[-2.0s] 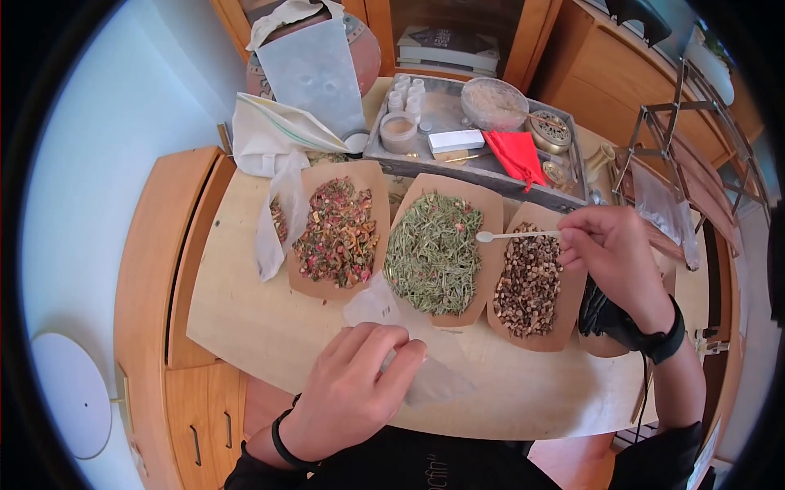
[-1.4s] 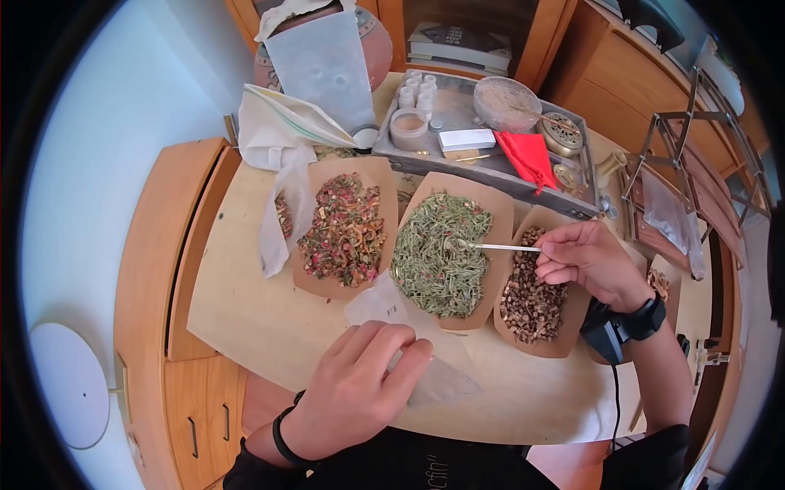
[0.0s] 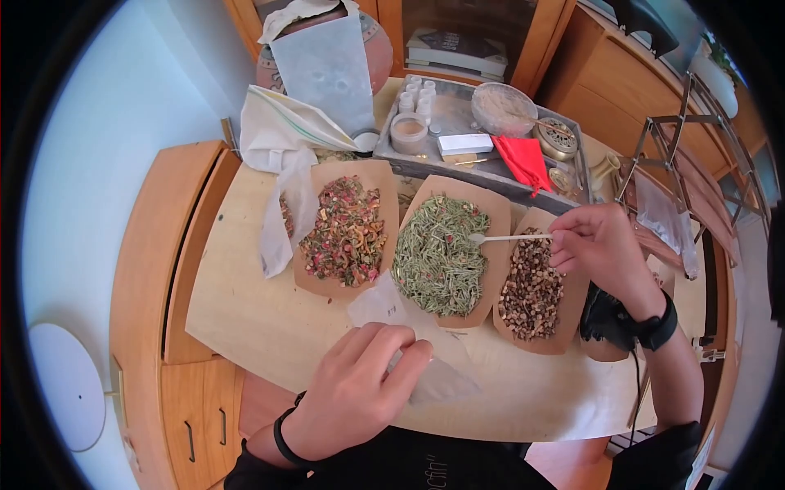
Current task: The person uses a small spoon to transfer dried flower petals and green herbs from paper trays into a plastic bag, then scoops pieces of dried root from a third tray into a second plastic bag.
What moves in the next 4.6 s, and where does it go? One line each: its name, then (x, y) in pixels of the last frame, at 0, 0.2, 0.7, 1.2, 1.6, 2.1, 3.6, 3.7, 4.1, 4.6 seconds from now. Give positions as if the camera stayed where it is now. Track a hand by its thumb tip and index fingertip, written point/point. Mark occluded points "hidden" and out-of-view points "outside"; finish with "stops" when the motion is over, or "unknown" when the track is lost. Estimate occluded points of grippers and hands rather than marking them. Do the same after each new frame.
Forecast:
small long-handled spoon: (513, 238) (497, 245) (498, 238) (492, 316) (529, 242) (497, 245) (507, 254) (501, 254) (498, 249) (498, 306)
right hand: (558, 231)/(552, 236) (533, 238)/(526, 241) (548, 234)/(540, 240) (557, 294)/(547, 295) (582, 241)/(575, 246) (535, 238)/(529, 241) (548, 245)/(542, 248) (540, 245)/(534, 247) (547, 242)/(540, 245) (562, 287)/(552, 288)

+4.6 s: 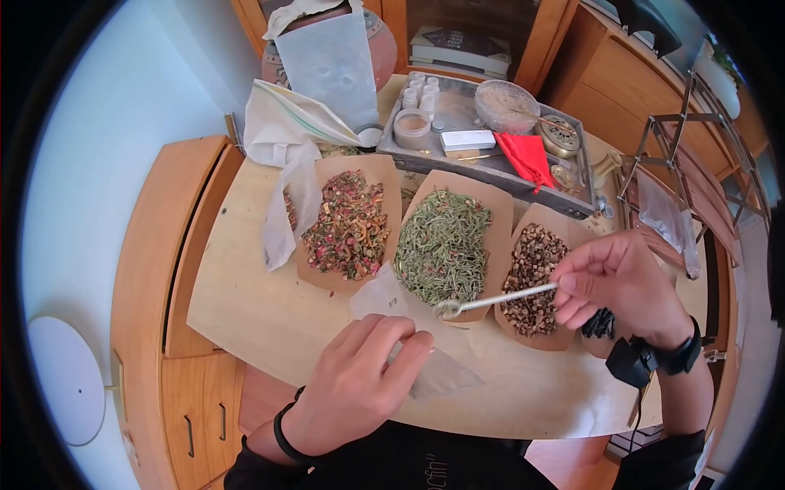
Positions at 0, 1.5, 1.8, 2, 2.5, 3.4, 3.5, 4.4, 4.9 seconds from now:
small long-handled spoon: (499, 299) (507, 234) (495, 296) (490, 324) (512, 247) (503, 272) (494, 302) (502, 258) (505, 249)
right hand: (564, 280)/(554, 281) (560, 231)/(550, 235) (561, 278)/(550, 280) (558, 306)/(547, 306) (554, 239)/(547, 242) (565, 260)/(554, 262) (562, 282)/(552, 284) (541, 252)/(534, 253) (552, 245)/(542, 248)

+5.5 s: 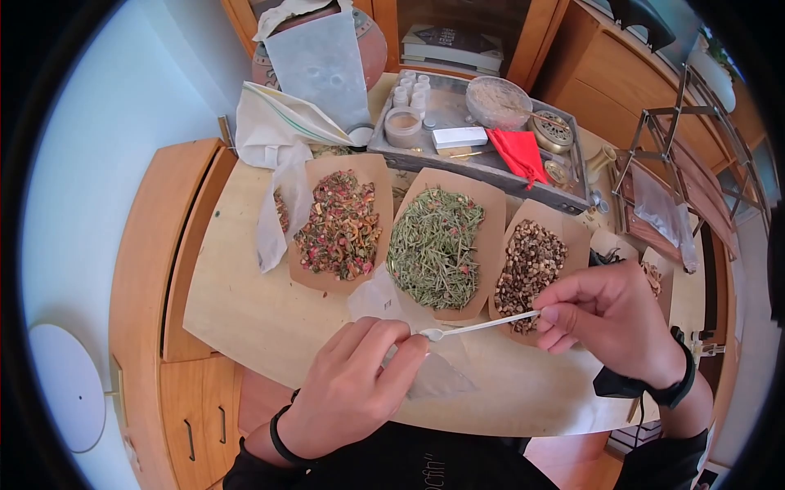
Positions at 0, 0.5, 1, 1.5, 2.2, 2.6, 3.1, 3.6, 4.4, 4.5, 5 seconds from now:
small long-handled spoon: (483, 325) (509, 253) (492, 251) (498, 252) (521, 238) (493, 251) (492, 241) (490, 332) (479, 353) (470, 355) (458, 358)
translucent plastic bag: (411, 337) (406, 338) (407, 335) (409, 335) (409, 338) (406, 336) (412, 335) (413, 336) (413, 343) (406, 347) (396, 351)
left hand: (398, 366)/(416, 343) (397, 362)/(409, 347) (408, 356)/(411, 346) (398, 365)/(413, 343) (406, 362)/(410, 350) (404, 359)/(408, 348) (398, 363)/(416, 339) (401, 363)/(419, 341) (401, 363)/(410, 349) (395, 368)/(407, 353) (368, 373)/(377, 364)
right hand: (551, 310)/(539, 314) (557, 243)/(549, 243) (536, 247)/(527, 250) (559, 244)/(548, 246) (570, 240)/(560, 240) (529, 246)/(522, 249) (546, 240)/(536, 244) (558, 316)/(546, 314) (565, 370)/(554, 350) (554, 381)/(540, 355) (539, 385)/(528, 360)

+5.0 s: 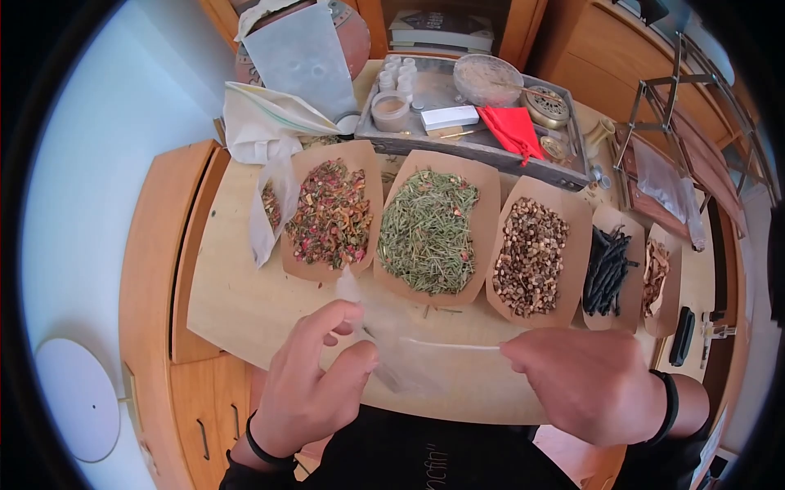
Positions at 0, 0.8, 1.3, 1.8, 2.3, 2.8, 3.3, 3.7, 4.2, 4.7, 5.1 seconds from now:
small long-handled spoon: (449, 345) (485, 231) (494, 224) (479, 307) (507, 206) (486, 214) (499, 238) (483, 298) (493, 193) (489, 204) (500, 233)
translucent plastic bag: (388, 339) (400, 327) (404, 328) (406, 326) (405, 324) stops
left hand: (361, 363)/(367, 353) (386, 341)/(392, 325) (391, 339)/(401, 325) (398, 335)/(402, 322) (396, 337)/(400, 325) (400, 338)/(403, 325) (399, 338)/(404, 324) (397, 341)/(403, 324) (396, 338)/(400, 327) (395, 347)/(402, 328) unknown
right hand: (538, 373)/(524, 346) (524, 227)/(515, 230) (547, 224)/(537, 227) (554, 293)/(542, 291) (555, 207)/(548, 209) (531, 211)/(521, 214) (560, 230)/(548, 233) (563, 292)/(550, 290) (542, 188)/(532, 191) (536, 200)/(528, 205) (565, 224)/(553, 227)

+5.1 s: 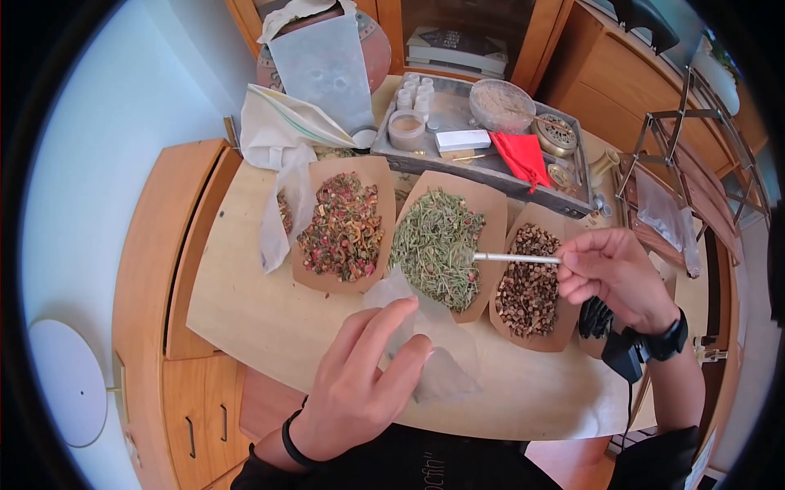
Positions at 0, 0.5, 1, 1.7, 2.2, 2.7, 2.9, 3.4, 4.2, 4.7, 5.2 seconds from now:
small long-handled spoon: (507, 257) (506, 291) (494, 243) (500, 264) (521, 232) (494, 244) (497, 243) (483, 313) (487, 242) (493, 288) (521, 230)
translucent plastic bag: (420, 337) (422, 338) (412, 362) (412, 334) stops
right hand: (568, 252)/(557, 255) (580, 286)/(568, 287) (536, 241)/(527, 242) (560, 258)/(550, 263) (569, 237)/(560, 236) (537, 240)/(528, 244) (542, 241)/(533, 244) (550, 298)/(540, 299) (530, 240)/(521, 243) (555, 277)/(544, 279) (569, 238)/(560, 237)

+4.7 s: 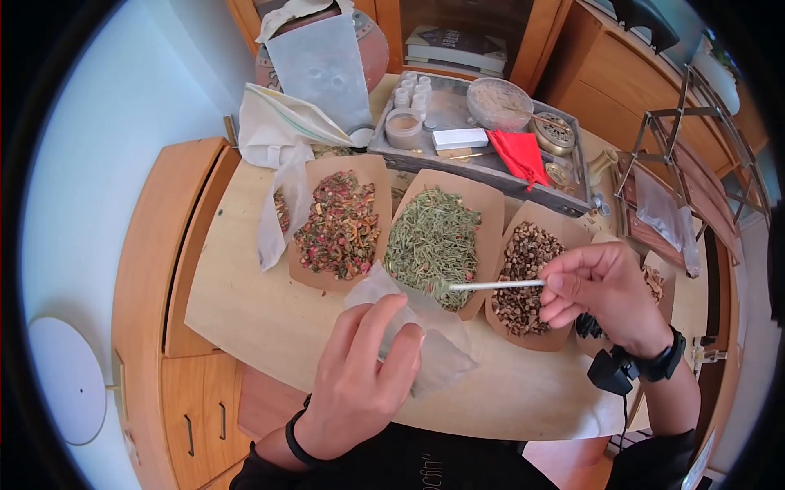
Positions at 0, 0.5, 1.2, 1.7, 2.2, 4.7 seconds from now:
small long-handled spoon: (488, 285) (517, 227) (489, 239) (490, 300) (518, 225) (487, 240)
right hand: (551, 274)/(540, 277) (566, 235)/(557, 234) (532, 237)/(521, 241) (551, 289)/(541, 291) (568, 235)/(558, 229) (528, 232)/(517, 237)

